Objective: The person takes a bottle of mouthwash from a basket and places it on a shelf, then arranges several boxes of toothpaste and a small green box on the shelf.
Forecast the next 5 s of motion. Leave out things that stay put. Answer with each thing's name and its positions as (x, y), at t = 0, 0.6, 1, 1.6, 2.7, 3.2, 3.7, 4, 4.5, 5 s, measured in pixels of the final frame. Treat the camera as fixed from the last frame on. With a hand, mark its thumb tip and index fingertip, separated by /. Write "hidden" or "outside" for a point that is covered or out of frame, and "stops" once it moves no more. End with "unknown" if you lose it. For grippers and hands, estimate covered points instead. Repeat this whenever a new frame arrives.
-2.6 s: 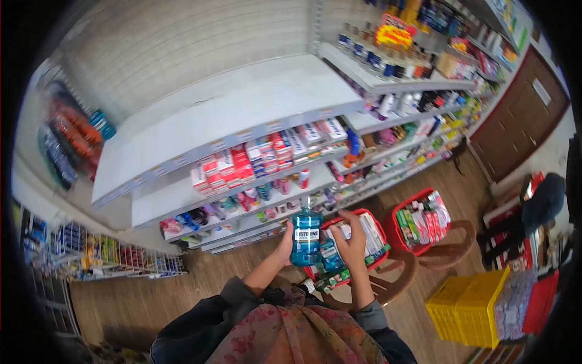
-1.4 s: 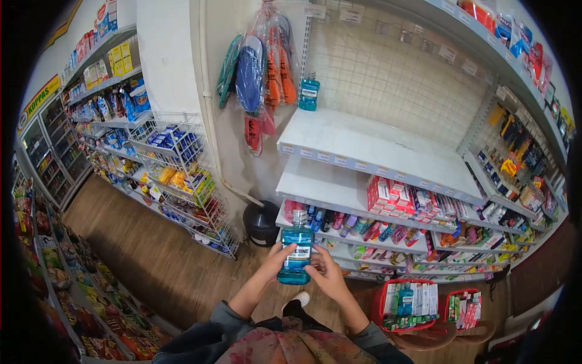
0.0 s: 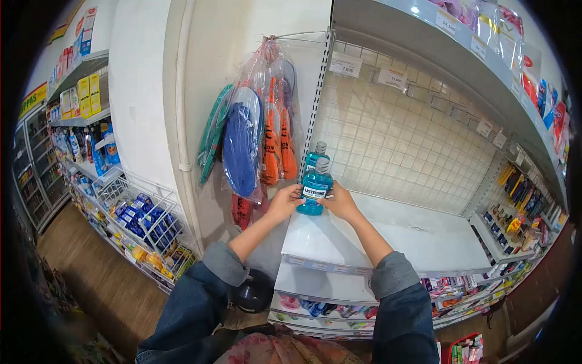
blue Listerine mouthwash bottle: (315, 191) (315, 181) (315, 178) stops
left hand: (304, 199)/(304, 186) (305, 188)/(305, 176) (305, 184)/(304, 173) (305, 183)/(303, 171) (275, 277)/(275, 269) (318, 351)/(325, 343) outside outside outside outside
right hand: (318, 199)/(327, 184) (318, 188)/(328, 178) (317, 185)/(327, 177) (316, 184)/(326, 177) (330, 294)/(320, 280) (348, 346)/(346, 337) outside outside outside outside

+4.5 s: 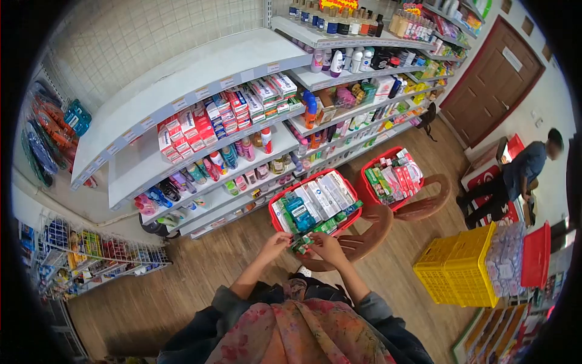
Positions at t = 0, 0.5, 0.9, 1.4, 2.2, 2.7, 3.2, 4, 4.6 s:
blue Listerine mouthwash bottle: (298, 213) (298, 212) (297, 213) (274, 226) (200, 249) (174, 303) (126, 262) (62, 168) (48, 159)
left hand: (288, 240)/(291, 232) (296, 221)/(292, 217) (295, 219)/(293, 216) (264, 218)/(279, 215) (184, 247)/(207, 242) (145, 277)/(161, 264) (109, 258)/(121, 250) (76, 197)/(62, 181) (51, 162)/(53, 152)
right hand: (309, 243)/(312, 233) (303, 222)/(310, 209) (298, 224)/(306, 215) (313, 214)/(304, 217) (201, 291)/(196, 263) (140, 291)/(128, 268) (111, 263)/(102, 246) (64, 172)/(65, 145) (42, 161)/(37, 136)

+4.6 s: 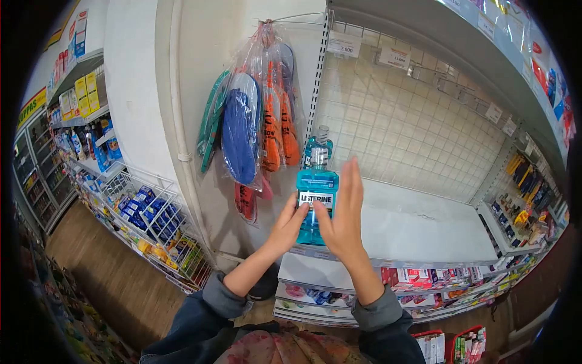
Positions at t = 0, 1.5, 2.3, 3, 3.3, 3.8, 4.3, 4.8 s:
blue Listerine mouthwash bottle: (316, 200) (316, 166) stops
left hand: (305, 202)/(308, 187) (310, 170)/(308, 156) (304, 178)/(300, 159) (303, 182)/(301, 161) (284, 214)/(291, 200) (324, 307)/(325, 293) (331, 358)/(335, 345) outside
right hand: (317, 198)/(347, 162) (322, 174)/(332, 157) (321, 174)/(335, 157) (322, 180)/(337, 159) (350, 225)/(354, 195) (356, 308)/(357, 294) (357, 354)/(359, 342) outside

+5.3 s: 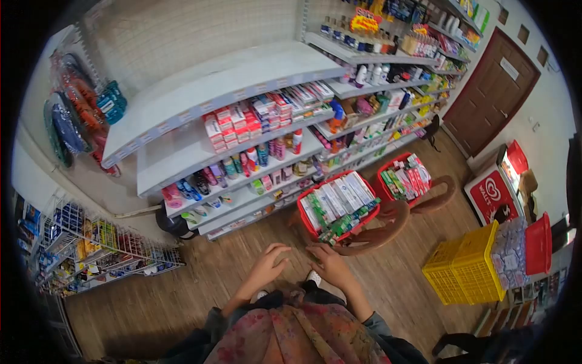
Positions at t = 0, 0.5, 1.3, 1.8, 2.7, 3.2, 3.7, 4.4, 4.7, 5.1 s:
green Closeup toothpaste box: (331, 233) (331, 233) (337, 226) (339, 224) (320, 217) (261, 227) (208, 236) (186, 242) (181, 244) (170, 249)
left hand: (287, 257)/(289, 246) (328, 237)/(329, 229) (332, 239)/(332, 231) (332, 226)/(330, 225) (320, 222)/(324, 218) (255, 232)/(265, 225) (197, 234)/(211, 228) (184, 240)/(193, 230) (172, 245)/(182, 238) (160, 249)/(163, 239)
right hand: (311, 261)/(310, 247) (350, 235)/(352, 225) (329, 230)/(339, 232) (335, 227)/(336, 228) (315, 209)/(320, 187) (271, 260)/(264, 230) (233, 241)/(230, 238) (176, 254)/(178, 223) (178, 277)/(172, 250) (179, 263)/(175, 260)

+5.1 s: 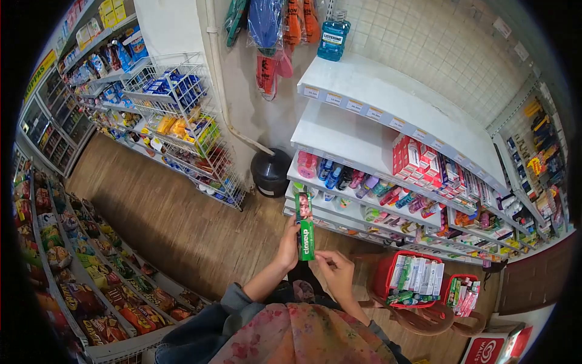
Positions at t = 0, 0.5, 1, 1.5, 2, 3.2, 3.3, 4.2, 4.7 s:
green Closeup toothpaste box: (306, 227) (321, 240) (290, 227) (303, 231) (301, 223) (308, 128) (309, 126) (308, 129) (317, 132)
left hand: (296, 220)/(303, 211) (320, 242)/(329, 237) (283, 217)/(295, 216) (301, 239)/(295, 218) (299, 239)/(293, 219) (306, 127)/(304, 120) unknown
right hand: (318, 255)/(317, 249) (310, 241)/(331, 215) (285, 266)/(299, 237) (304, 257)/(313, 241) (304, 246)/(309, 233) (310, 138)/(311, 128) (310, 139)/(310, 130) (316, 131)/(316, 128) (334, 140)/(339, 126)

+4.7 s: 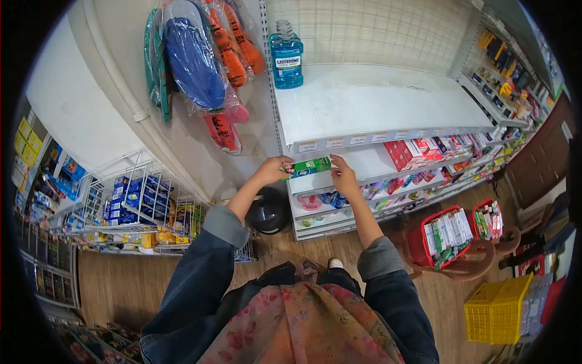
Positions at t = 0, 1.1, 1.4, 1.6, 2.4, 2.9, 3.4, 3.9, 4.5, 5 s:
green Closeup toothpaste box: (309, 167) (299, 170) stops
green Closeup toothpaste box: hidden hidden (443, 257) (443, 257) (443, 257) (446, 253) (450, 256) (468, 267) (425, 289) (421, 289)
left hand: (289, 174)/(291, 160) (299, 186)/(296, 174) (333, 215)/(337, 208) (389, 250)/(395, 245) (430, 265)/(431, 263) (432, 264)/(432, 265) (448, 249)/(447, 256) (467, 255)/(469, 265) (418, 287)/(424, 286) (406, 286)/(418, 281)
right hand: (333, 170)/(331, 154) (311, 195)/(309, 179) (366, 227)/(365, 214) (403, 256)/(402, 247) (442, 269)/(446, 264) (438, 258)/(445, 256) (453, 254)/(455, 254) (475, 244)/(473, 237) (453, 313)/(447, 294) (428, 296)/(426, 275)

